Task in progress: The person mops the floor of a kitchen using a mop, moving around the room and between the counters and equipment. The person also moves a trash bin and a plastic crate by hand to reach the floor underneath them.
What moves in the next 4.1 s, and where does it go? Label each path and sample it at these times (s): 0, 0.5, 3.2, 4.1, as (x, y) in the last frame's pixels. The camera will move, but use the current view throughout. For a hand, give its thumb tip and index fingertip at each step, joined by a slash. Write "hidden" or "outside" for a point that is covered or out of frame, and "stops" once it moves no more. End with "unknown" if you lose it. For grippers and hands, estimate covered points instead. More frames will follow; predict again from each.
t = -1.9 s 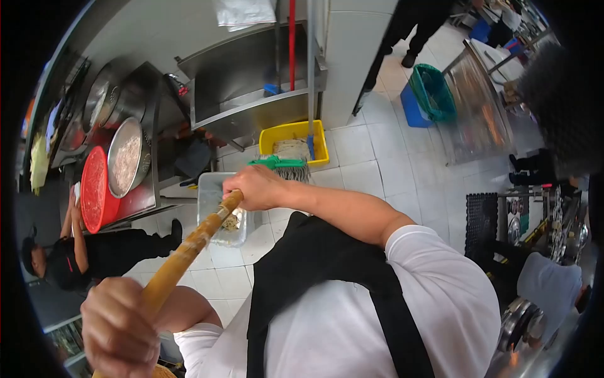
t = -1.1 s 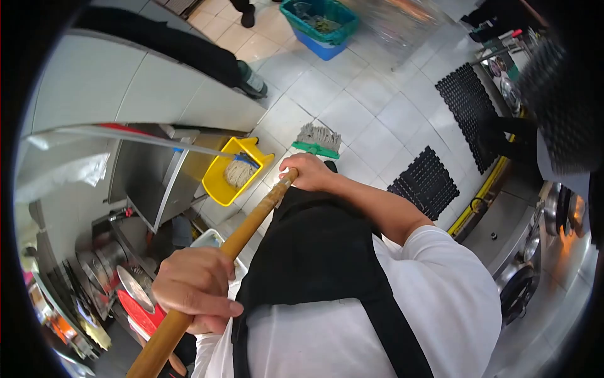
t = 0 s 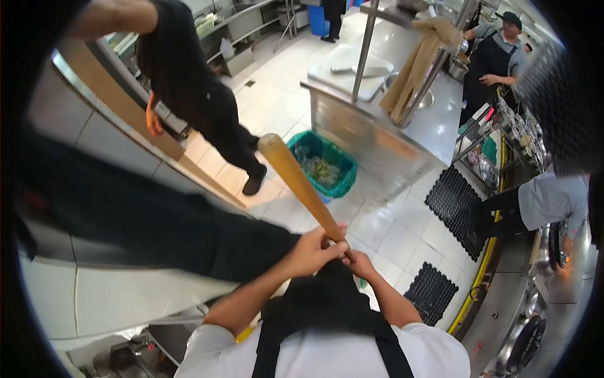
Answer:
wooden-handled string mop with green clamp: (336, 234) (348, 195) hidden (308, 35)
left hand: (343, 245)/(344, 227) (307, 231)/(302, 219) unknown
right hand: (343, 259)/(344, 256) (340, 212)/(341, 212) unknown

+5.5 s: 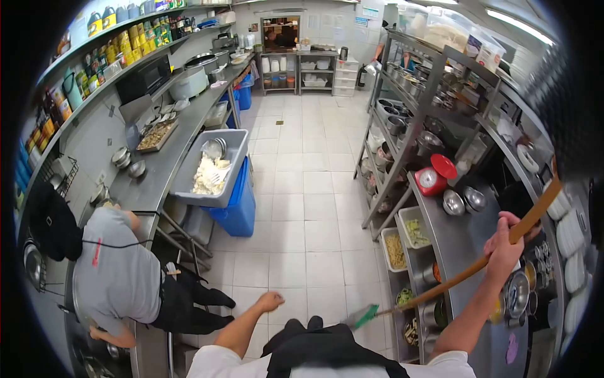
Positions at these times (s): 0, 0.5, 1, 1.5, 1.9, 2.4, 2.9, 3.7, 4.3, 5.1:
wooden-handled string mop with green clamp: (458, 279) (409, 145) (359, 134) (329, 118) (329, 115) (336, 79) (338, 58) (337, 41) (355, 41) (382, 43)
left hand: (281, 299)/(278, 298) (254, 302)/(251, 306) (265, 177)/(263, 180) (267, 161)/(266, 165) (270, 117)/(268, 119) (251, 145)/(251, 146) (269, 97)/(266, 99) (274, 99)/(274, 99) (321, 66)/(321, 66) (363, 57)/(364, 58)
right hand: (502, 216)/(499, 215) (450, 116)/(448, 114) (364, 123)/(363, 124) (320, 121)/(321, 124) (320, 117)/(321, 119) (334, 73)/(335, 74) (347, 45)/(348, 46) (343, 30)/(345, 31) (362, 33)/(363, 34) (388, 36)/(389, 37)

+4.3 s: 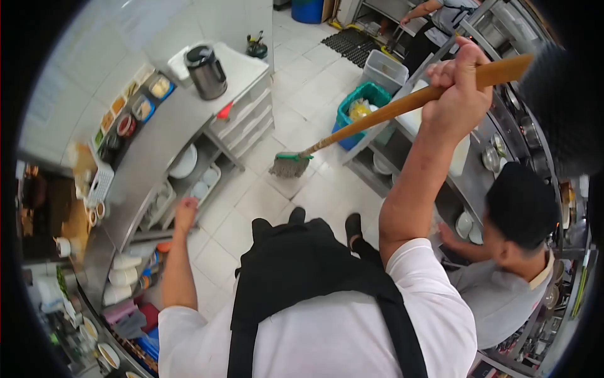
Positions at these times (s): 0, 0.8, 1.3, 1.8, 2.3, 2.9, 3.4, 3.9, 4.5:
wooden-handled string mop with green clamp: (392, 111) outside outside outside outside outside outside outside outside
left hand: (196, 199)/(196, 199) (282, 42)/(280, 43) (258, 82)/(254, 84) (275, 50)/(270, 52) outside outside outside outside outside
right hand: (471, 46)/(459, 41) outside outside outside outside outside outside outside outside

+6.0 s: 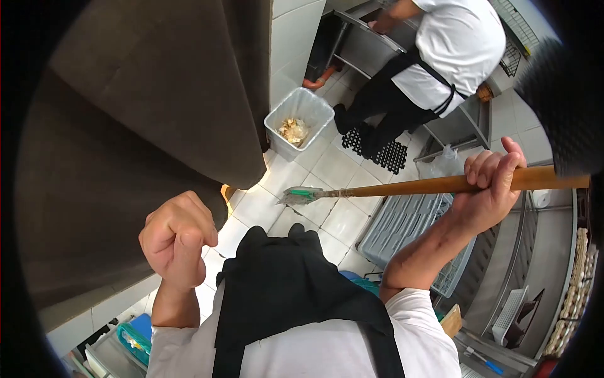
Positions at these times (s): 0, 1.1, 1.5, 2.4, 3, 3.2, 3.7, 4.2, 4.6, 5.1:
wooden-handled string mop with green clamp: (415, 187) (434, 166) (425, 161) (440, 81) (402, 55) (360, 54) (391, 64) (356, 82) (342, 88) (337, 92)
left hand: (191, 222)/(199, 242) (231, 138)/(231, 131) (243, 119)/(244, 116) (319, 84)/(319, 82) (378, 23)/(376, 11) (376, 8)/(385, 18) (418, 13)/(414, 20) (318, 21)/(333, 26) (281, 36)/(295, 39) (274, 39)/(288, 43)
right hand: (518, 156)/(504, 135) (540, 136)/(533, 129) (541, 135)/(534, 128) (521, 53)/(516, 55) (388, 49)/(387, 51) (348, 87)/(342, 82) (370, 102)/(374, 102) (343, 116)/(343, 112) (334, 121)/(334, 121) (328, 126)/(327, 125)

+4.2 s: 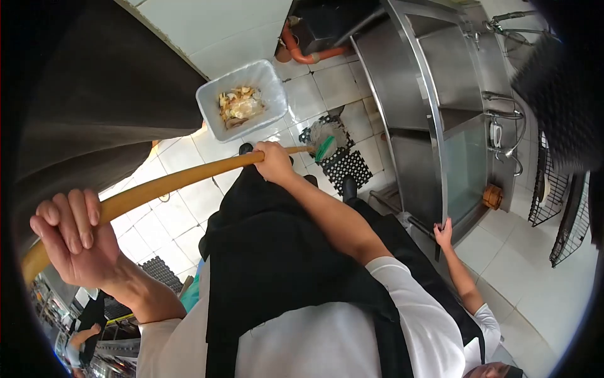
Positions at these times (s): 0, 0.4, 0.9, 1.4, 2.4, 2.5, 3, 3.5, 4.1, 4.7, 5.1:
wooden-handled string mop with green clamp: (241, 161) (224, 152) (222, 149) (272, 130) (266, 141) (280, 133) (316, 120) (313, 125) (305, 113) (387, 115) (374, 166)
left hand: (37, 223)/(55, 230) (40, 190)/(52, 190) (39, 194)/(52, 191) (46, 160)/(75, 154) (48, 187)/(76, 163) (46, 164)/(79, 139) (98, 19)/(158, 65) (66, 111)/(141, 42) (102, 16)/outside (192, 174)/(183, 170) (153, 234)/(155, 238)
right hand: (253, 155)/(257, 150) (240, 156)/(242, 153) (228, 158)/(232, 153) (260, 151)/(259, 148) (260, 158)/(262, 149) (267, 155)/(269, 147) (285, 150)/(286, 142) (285, 149)/(286, 141) (278, 132)/(281, 127) (392, 83)/(391, 92) (395, 138)/(389, 143)

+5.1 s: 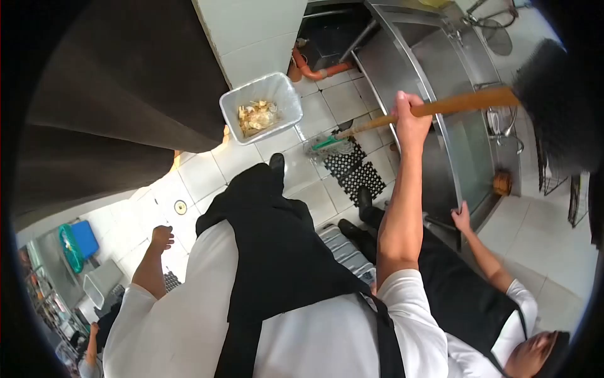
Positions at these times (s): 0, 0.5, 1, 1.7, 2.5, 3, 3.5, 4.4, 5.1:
wooden-handled string mop with green clamp: (387, 120) (294, 189) (120, 213) (107, 193) (107, 199) (100, 244) (99, 287) (139, 325) (100, 337)
left hand: (169, 230)/(171, 235) (220, 198)/(218, 188) (153, 194)/(147, 183) (137, 177)/(136, 165) (165, 185)/(166, 177) (135, 239)/(135, 236) (127, 267)/(126, 265) (172, 305)/(175, 303) (116, 329)/(117, 326)
right hand: (399, 91)/(395, 100) (346, 136)/(328, 146) (61, 251)/(74, 241) (55, 219)/(61, 201) unknown

